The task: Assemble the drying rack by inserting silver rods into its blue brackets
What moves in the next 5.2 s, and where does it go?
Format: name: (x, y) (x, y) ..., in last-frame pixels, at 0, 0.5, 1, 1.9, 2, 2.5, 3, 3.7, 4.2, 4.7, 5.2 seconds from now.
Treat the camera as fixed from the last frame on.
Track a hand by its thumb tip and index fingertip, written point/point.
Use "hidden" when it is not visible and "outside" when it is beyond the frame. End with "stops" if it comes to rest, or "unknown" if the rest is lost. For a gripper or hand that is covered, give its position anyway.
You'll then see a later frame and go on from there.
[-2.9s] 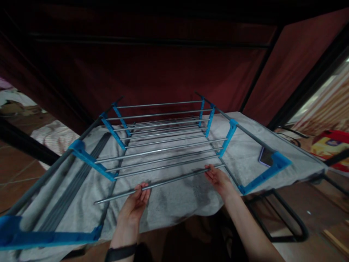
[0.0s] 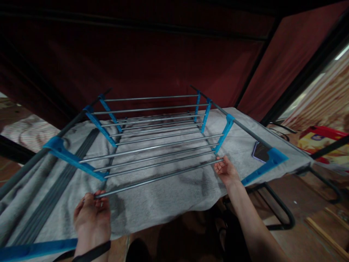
silver metal rod: (166, 175) (166, 175) (170, 175) (164, 177) (164, 178) (168, 180) (168, 175) (180, 175) (186, 175) (172, 177) (173, 174)
right hand: (224, 158)/(223, 159) (218, 161)/(223, 160) (214, 164)/(218, 162) (195, 169)/(199, 168) (191, 172)/(196, 170) (184, 177)/(187, 176) (183, 172)/(185, 172) (199, 169)/(199, 170) (209, 171)/(208, 170) (209, 169)/(209, 166) (209, 164)/(211, 164)

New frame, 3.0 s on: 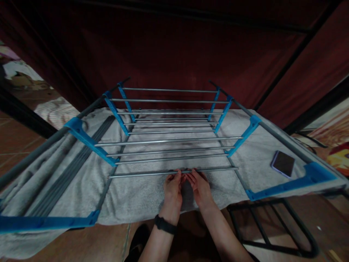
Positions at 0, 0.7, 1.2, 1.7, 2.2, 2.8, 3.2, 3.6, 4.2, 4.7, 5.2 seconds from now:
silver metal rod: (177, 172) (188, 173) (195, 175) (181, 174) (182, 171) (174, 173) (164, 175) (153, 172) (182, 117) (187, 144) (174, 169)
left hand: (181, 171)/(178, 174) (164, 172)/(163, 173) (133, 174)/(138, 172) (114, 179)/(121, 175) (116, 180)/(116, 177) (159, 173)/(161, 173) (189, 177)/(189, 174) (163, 175)/(162, 169) (182, 171)/(183, 163) (161, 171)/(162, 170) (149, 180)/(152, 177)
right hand: (192, 171)/(194, 171) (210, 170)/(210, 172) (220, 174)/(219, 173) (220, 172)/(221, 169) (222, 167)/(224, 167) (216, 168)/(218, 170) (209, 170)/(209, 171) (204, 173)/(201, 179) (199, 175)/(197, 171) (214, 169)/(212, 165) (225, 163)/(227, 159)

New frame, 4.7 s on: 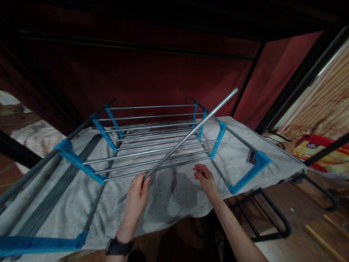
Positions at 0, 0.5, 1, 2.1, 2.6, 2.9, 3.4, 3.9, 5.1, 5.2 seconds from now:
silver metal rod: (172, 152) (163, 177) (166, 180) (168, 181) (167, 182) (167, 183) (167, 179) (163, 180) (166, 177) (167, 177)
left hand: (150, 179)/(151, 178) (139, 191)/(142, 188) (137, 194)/(141, 191) (139, 194)/(140, 191) (138, 194)/(140, 191) (140, 195)/(146, 191) (124, 188)/(130, 185) (107, 188)/(98, 183) (120, 187)/(114, 184) (121, 186)/(116, 184)
right hand: (197, 171)/(196, 168) (206, 164)/(208, 161) (214, 164)/(216, 163) (216, 163)/(218, 165) (220, 163)/(218, 164) (220, 167)/(219, 167) (222, 172)/(222, 170) (221, 171)/(224, 169) (218, 169)/(219, 167) (217, 169)/(218, 167)

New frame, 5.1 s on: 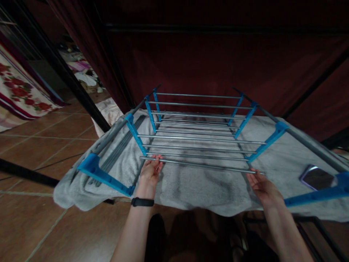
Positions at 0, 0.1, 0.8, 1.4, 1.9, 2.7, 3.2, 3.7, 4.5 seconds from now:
silver metal rod: (197, 164) (198, 165) (198, 166) (198, 171) (198, 170) (197, 172) (201, 173) (199, 171) (192, 169)
left hand: (159, 161)/(155, 157) (160, 160)/(157, 157) (181, 166)/(180, 163) (192, 171)/(192, 170) (208, 176)/(211, 174) (204, 176)/(210, 170) (198, 177)/(206, 171) (197, 176)/(204, 172) (193, 171)/(197, 169)
right hand: (256, 174)/(258, 172) (254, 174)/(257, 171) (237, 167)/(241, 168) (224, 172)/(226, 173) (222, 170)/(224, 170) (229, 170)/(230, 171) (236, 171)/(238, 172) (240, 171)/(240, 169) (253, 173)/(249, 170)

